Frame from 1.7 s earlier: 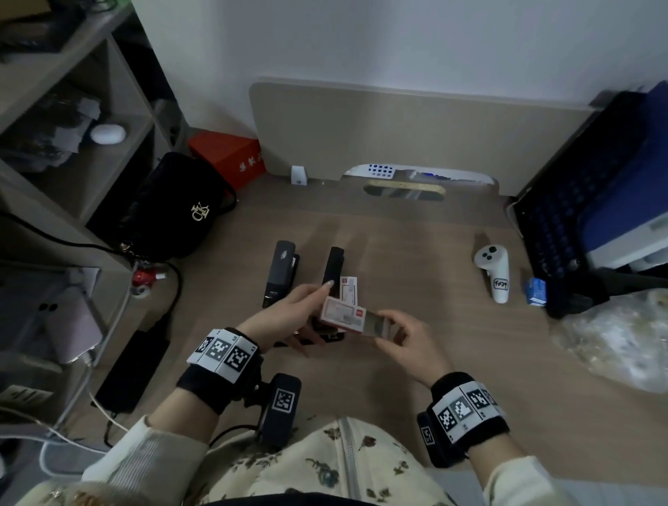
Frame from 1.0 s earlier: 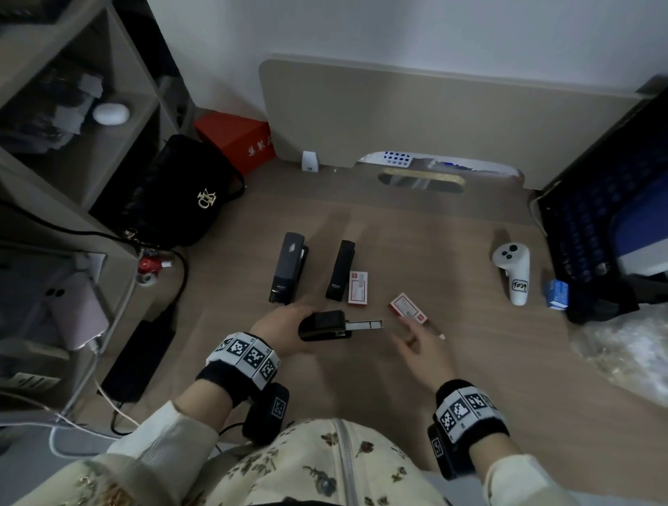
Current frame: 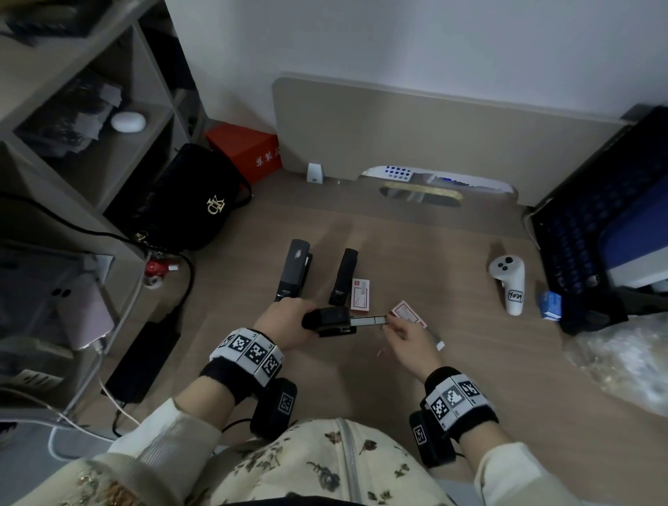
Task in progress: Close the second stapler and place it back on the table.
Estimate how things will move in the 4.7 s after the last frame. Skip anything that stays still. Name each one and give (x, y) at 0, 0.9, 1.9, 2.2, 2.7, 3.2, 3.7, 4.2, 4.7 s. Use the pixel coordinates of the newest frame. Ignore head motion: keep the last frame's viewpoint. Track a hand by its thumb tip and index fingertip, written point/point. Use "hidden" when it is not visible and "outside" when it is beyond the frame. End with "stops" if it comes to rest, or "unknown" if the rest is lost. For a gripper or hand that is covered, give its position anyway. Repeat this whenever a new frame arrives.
glossy black stapler: (336, 321) (373, 272) (370, 264) (374, 269) (379, 268) (389, 259) (393, 254) stops
left hand: (314, 331)/(315, 321) (372, 291)/(360, 281) (377, 283)/(365, 264) (381, 290)/(372, 271) (389, 293)/(383, 276) (378, 296)/(372, 285) (376, 285)/(369, 274) (375, 283)/(370, 275) (375, 283)/(366, 279)
right hand: (385, 326)/(385, 312) (398, 271)/(411, 252) (392, 256)/(407, 236) (396, 257)/(396, 239) (405, 257)/(409, 239) (421, 246)/(405, 242) (421, 237)/(408, 238) (422, 235)/(408, 246) (423, 239)/(409, 236)

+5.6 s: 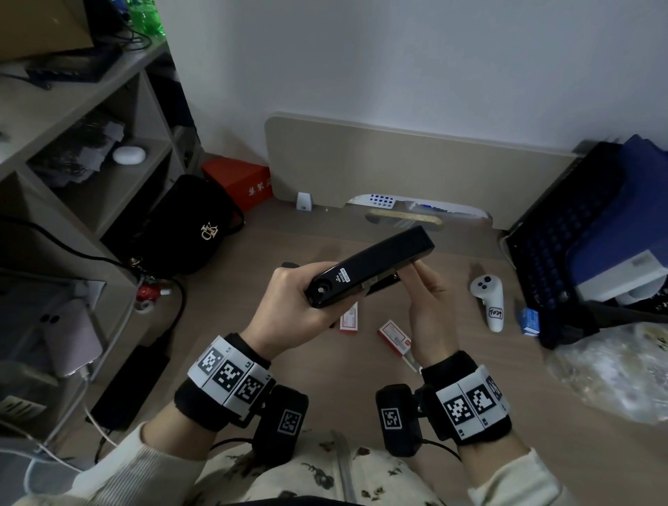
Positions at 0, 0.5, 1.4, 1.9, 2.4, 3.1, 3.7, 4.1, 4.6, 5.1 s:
glossy black stapler: (371, 267) (372, 271) (382, 277) (382, 277) (380, 275) (372, 271) stops
left hand: (360, 287)/(358, 282) (361, 290)/(359, 274) (358, 298)/(359, 270) (356, 299)/(359, 271) stops
right hand: (401, 260)/(385, 254) (401, 261)/(384, 259) (408, 263)/(399, 286) (409, 260)/(402, 293) (410, 258)/(407, 295) (406, 251)/(408, 292) (401, 245)/(411, 288) (395, 246)/(393, 283) (394, 249)/(401, 290) (396, 251)/(410, 295)

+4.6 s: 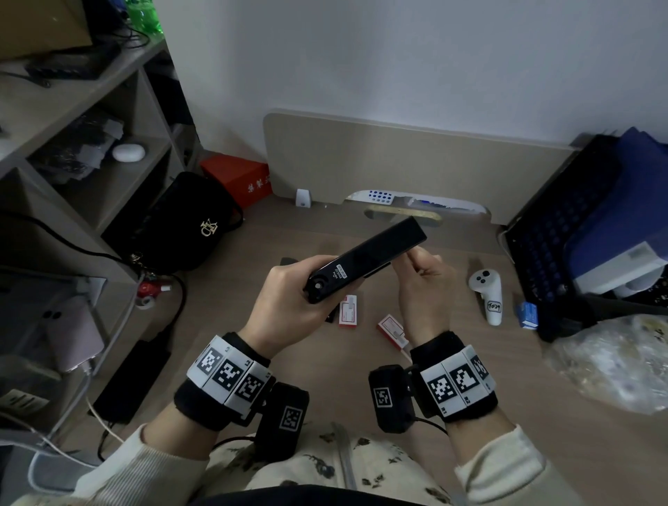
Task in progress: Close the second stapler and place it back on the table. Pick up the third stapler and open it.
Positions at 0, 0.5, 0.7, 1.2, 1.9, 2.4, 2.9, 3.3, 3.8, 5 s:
glossy black stapler: (365, 260) (365, 262) (362, 265) (324, 281) (314, 286) (318, 281) (316, 283) (315, 286) stops
slim black stapler: (332, 315) (332, 315) (332, 315) (332, 315) (332, 315) (332, 315) (369, 232) (377, 209) (357, 291) (340, 361)
left hand: (354, 282)/(348, 259) (356, 285)/(351, 264) (360, 291)/(352, 268) (329, 308)/(325, 294) (325, 292)/(315, 284) (331, 277)/(316, 250) (351, 277)/(335, 281) (354, 256)/(345, 248) (361, 317)/(365, 300) (298, 353)/(288, 360)
right hand: (391, 241)/(397, 280) (392, 243)/(406, 285) (389, 249)/(380, 255) (365, 287)/(382, 263) (377, 310)/(380, 300) (371, 310)/(368, 299) (380, 312)/(381, 301) (387, 303)/(384, 294) (384, 289)/(379, 325) (391, 350)/(394, 374)

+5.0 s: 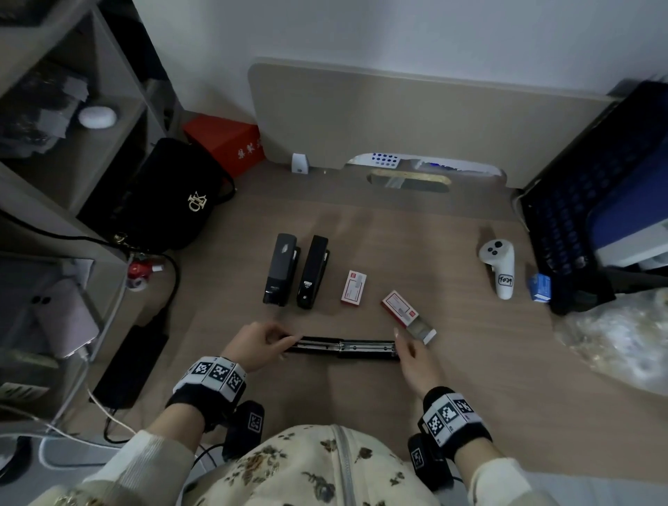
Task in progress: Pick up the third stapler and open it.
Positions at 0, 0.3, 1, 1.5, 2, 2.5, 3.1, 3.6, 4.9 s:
red and white staple box: (405, 312) (405, 312) (393, 319) (392, 320) (389, 321) (381, 321) stops
left hand: (299, 335)/(290, 342) (296, 340)/(271, 350) (291, 330)/(278, 350) (293, 325)/(278, 345) (289, 321)/(275, 339) (287, 311)/(281, 326) (283, 323)/(283, 332) (279, 327)/(278, 333) (283, 323)/(283, 331)
right hand: (396, 330)/(398, 352) (396, 334)/(402, 355) (428, 339)/(425, 329) (424, 332)/(420, 332) (418, 330)/(419, 335) (414, 323)/(418, 326) (366, 345)/(373, 336) (353, 358)/(361, 353) (363, 357)/(361, 353)

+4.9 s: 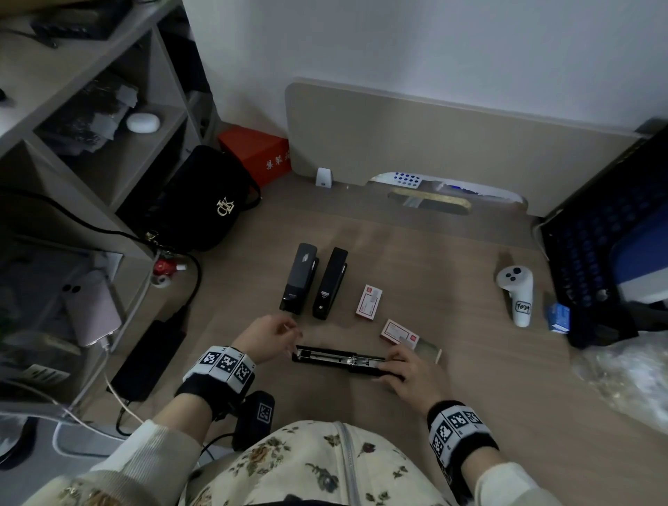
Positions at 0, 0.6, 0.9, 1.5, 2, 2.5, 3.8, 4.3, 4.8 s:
red and white staple box: (368, 302) (368, 302) (369, 300) (370, 302) (344, 299) (341, 322) (330, 312) (332, 309) (337, 311)
left hand: (298, 331)/(298, 338) (299, 325)/(300, 331) (296, 323)/(296, 328) (308, 310)/(308, 317) (340, 303)/(352, 303) (318, 326)/(347, 333) (339, 298)/(344, 319) (342, 299)/(346, 314) (345, 301)/(349, 315)
right hand: (375, 372)/(373, 368) (368, 334)/(374, 324) (354, 316)/(379, 287) (355, 308)/(380, 305) (327, 318)/(349, 291) (341, 339)/(347, 307) (380, 297)/(372, 283) (367, 297)/(367, 314) (367, 298)/(370, 314)

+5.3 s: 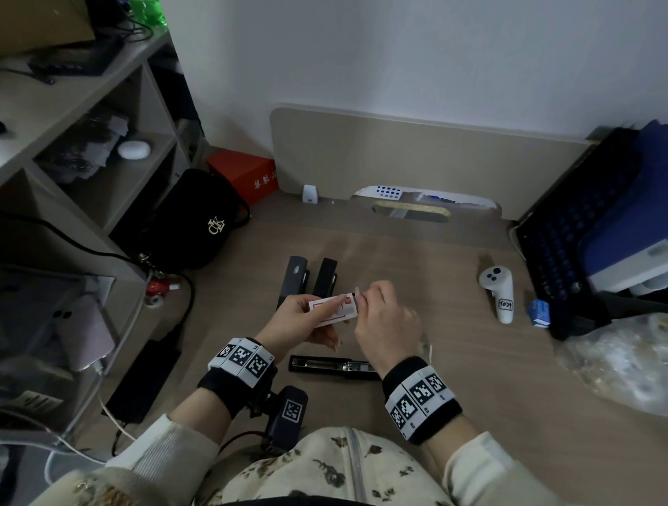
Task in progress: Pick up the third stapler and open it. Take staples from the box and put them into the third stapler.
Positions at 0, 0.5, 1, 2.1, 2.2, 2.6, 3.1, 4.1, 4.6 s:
red and white staple box: (333, 309) (341, 311) (345, 317) (346, 334) stops
silver strip of staples: hidden (373, 304) (376, 312) (374, 326) (375, 322) (365, 321) (356, 339) (376, 349) (385, 369)
short silver piece of staples: hidden hidden hidden hidden hidden hidden hidden (335, 334) (321, 336)
left hand: (342, 297)/(344, 315) (350, 298)/(350, 315) (349, 300)/(349, 321) (338, 314)/(325, 340) (339, 311)/(324, 337) (362, 293)/(360, 335) (360, 328)/(360, 350) (332, 317)/(335, 334) (314, 325)/(319, 338)
right hand: (362, 293)/(366, 305) (375, 289)/(371, 307) (379, 301)/(371, 313) (375, 314)/(368, 329) (377, 310)/(371, 327) (367, 309)/(361, 322) (357, 338)/(364, 340) (370, 355)/(376, 347) (379, 373)/(391, 371)

